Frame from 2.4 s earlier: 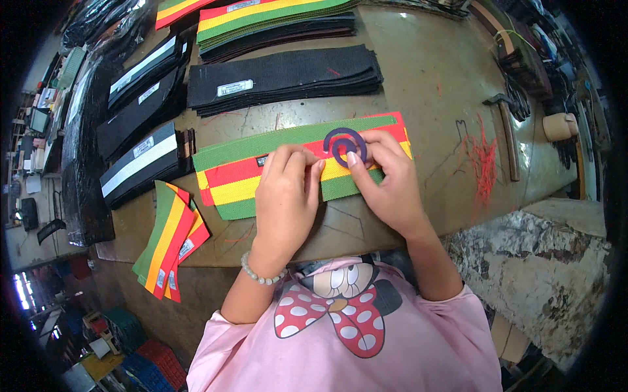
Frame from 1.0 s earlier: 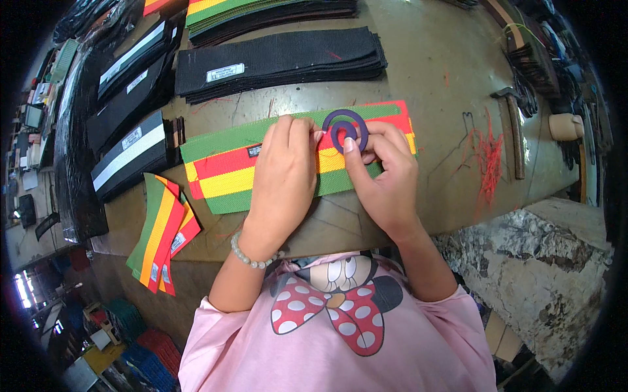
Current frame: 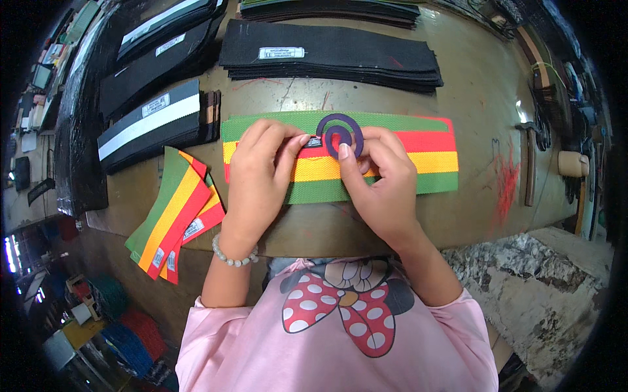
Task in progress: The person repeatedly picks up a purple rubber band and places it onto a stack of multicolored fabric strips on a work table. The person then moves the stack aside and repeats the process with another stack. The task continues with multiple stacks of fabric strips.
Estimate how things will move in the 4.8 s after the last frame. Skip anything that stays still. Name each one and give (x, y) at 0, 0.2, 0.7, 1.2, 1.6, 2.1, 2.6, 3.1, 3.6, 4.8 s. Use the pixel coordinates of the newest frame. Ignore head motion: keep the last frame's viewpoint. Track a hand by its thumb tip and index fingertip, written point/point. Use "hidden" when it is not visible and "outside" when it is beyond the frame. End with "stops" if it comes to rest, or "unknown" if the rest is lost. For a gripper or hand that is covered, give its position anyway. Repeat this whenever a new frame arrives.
purple spiral coil: (339, 135) (340, 134) (354, 118) (544, 171) (363, 240) (529, 173) (497, 168) (365, 168) (288, 179) (540, 160)
green, yellow and red fabric strip: (339, 158) (337, 157) (347, 158) (347, 158) (355, 150) (179, 213) (172, 196) stops
green, yellow and red fabric strip: hidden hidden hidden hidden (334, 141) (334, 141) (334, 141) (334, 141) (336, 144) (354, 142)
left hand: (300, 141)/(294, 138) (283, 131)/(279, 131) (277, 235)/(270, 234) (482, 246)/(494, 227) (321, 189)/(347, 168) (205, 235)/(160, 197) (208, 192)/(180, 163) (254, 185)/(249, 177) (253, 179)/(246, 172) (302, 224)/(299, 223)
right hand: (343, 151)/(347, 153) (344, 149)/(348, 151) (357, 130)/(355, 137) (542, 193)/(534, 171) (375, 252)/(369, 226) (526, 183)/(520, 173) (492, 166)/(495, 172) (360, 185)/(362, 163) (287, 193)/(295, 170) (540, 156)/(539, 164)

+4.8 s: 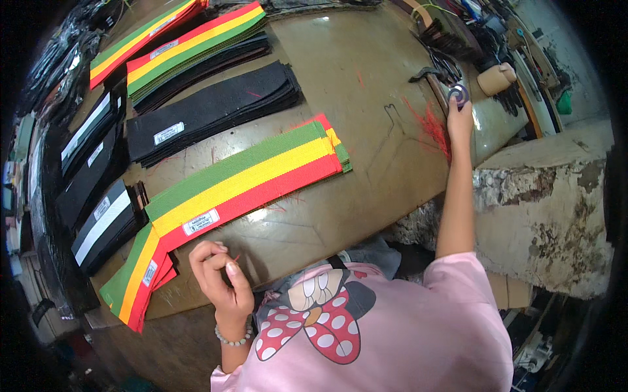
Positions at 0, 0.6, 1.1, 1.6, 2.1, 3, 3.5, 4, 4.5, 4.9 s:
purple spiral coil: (458, 95) (439, 56) (291, 191) (285, 199) (300, 180) (325, 164) (457, 118) (296, 138) (294, 152) (290, 156)
green, yellow and red fabric strip: (245, 179) (238, 184) (238, 184) (239, 186) (240, 184) (240, 184) (231, 179) (237, 194) (243, 194) (244, 191)
left hand: (232, 262)/(230, 262) (270, 217)/(265, 199) (264, 219)/(258, 215) (266, 218)/(261, 212) (286, 235)/(275, 234) (293, 234)/(281, 229) (206, 222)/(208, 209) (262, 175)/(255, 157) (261, 169)/(255, 155) (266, 162)/(256, 160)
right hand: (455, 93)/(460, 99) (435, 59)/(440, 66) (296, 201)/(292, 187) (294, 207)/(289, 192) (304, 190)/(303, 174) (325, 176)/(325, 159) (445, 123)/(448, 126) (298, 151)/(297, 150) (295, 163)/(295, 158) (291, 168)/(296, 164)

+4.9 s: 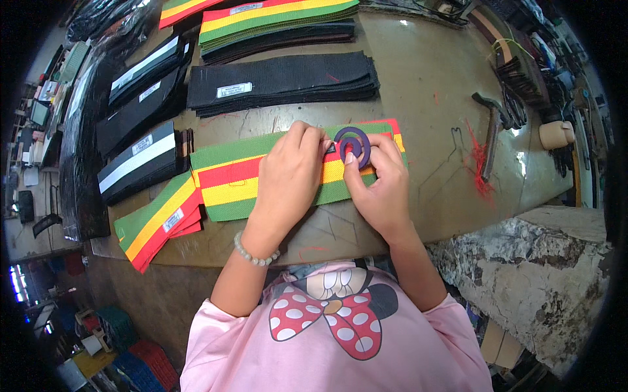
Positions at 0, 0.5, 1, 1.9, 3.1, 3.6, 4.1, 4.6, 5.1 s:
purple spiral coil: (352, 148) (363, 141) (352, 147) (287, 153) (250, 167) (246, 178) (419, 144) (334, 241) (474, 189)
green, yellow and red fabric strip: (296, 169) (293, 170) (294, 170) (285, 171) (282, 171) (291, 169) (292, 170) (202, 126) (152, 238)
left hand: (327, 146)/(318, 141) (321, 152)/(313, 147) (327, 144)/(321, 137) (253, 193)/(232, 170) (228, 171)/(223, 172) (216, 172)/(221, 177) (309, 221)/(306, 194) (136, 203)/(129, 169) (204, 194)/(196, 175)
right hand: (350, 159)/(356, 157) (355, 153)/(359, 149) (349, 159)/(355, 156) (283, 168)/(290, 165) (249, 181)/(258, 174) (251, 190)/(259, 183) (415, 152)/(405, 141) (334, 254)/(322, 237) (468, 188)/(469, 178)

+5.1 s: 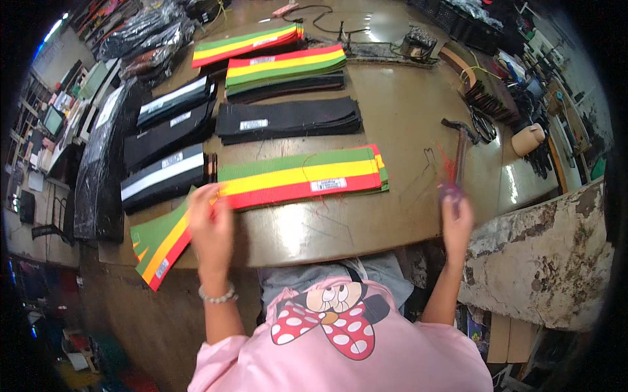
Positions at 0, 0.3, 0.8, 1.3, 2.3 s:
purple spiral coil: (450, 196) (442, 194) (331, 199) (330, 200) (330, 185)
left hand: (224, 205)/(219, 188) (317, 201)/(311, 188) (309, 208)/(306, 200) (291, 191)/(293, 182) (220, 189)/(220, 184)
right hand: (445, 196)/(445, 189) (440, 199)/(449, 192) (332, 208)/(335, 198) (334, 206)/(337, 197) (326, 196)/(330, 190)

